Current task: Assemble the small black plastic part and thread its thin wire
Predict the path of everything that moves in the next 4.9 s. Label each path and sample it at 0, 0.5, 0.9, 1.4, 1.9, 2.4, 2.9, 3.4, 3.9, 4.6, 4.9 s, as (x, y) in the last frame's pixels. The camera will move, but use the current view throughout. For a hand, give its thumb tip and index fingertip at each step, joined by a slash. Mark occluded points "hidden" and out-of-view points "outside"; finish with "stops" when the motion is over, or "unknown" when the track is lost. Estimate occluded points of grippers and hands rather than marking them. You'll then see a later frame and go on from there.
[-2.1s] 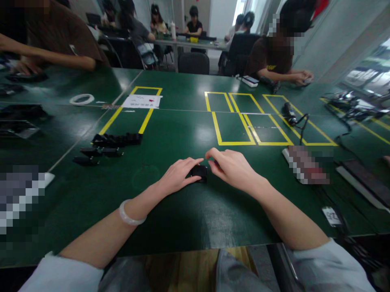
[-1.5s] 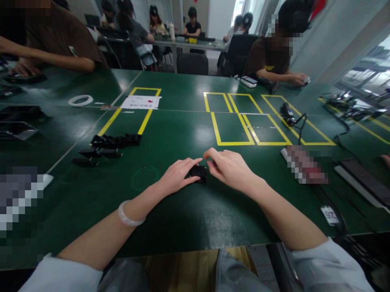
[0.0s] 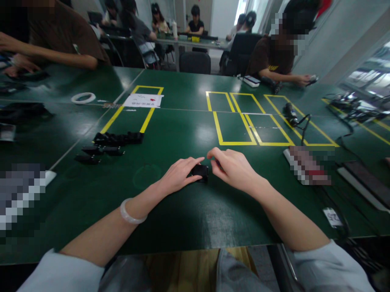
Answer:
right hand: (214, 162)/(210, 160) (214, 162)/(209, 160) (212, 161)/(211, 161) (214, 162)/(210, 159) (210, 162)/(209, 158) (210, 162)/(210, 160) (212, 162)/(211, 160) (206, 156)/(204, 155) (194, 155)/(193, 153) (192, 156)/(193, 154) (190, 159)/(192, 156)

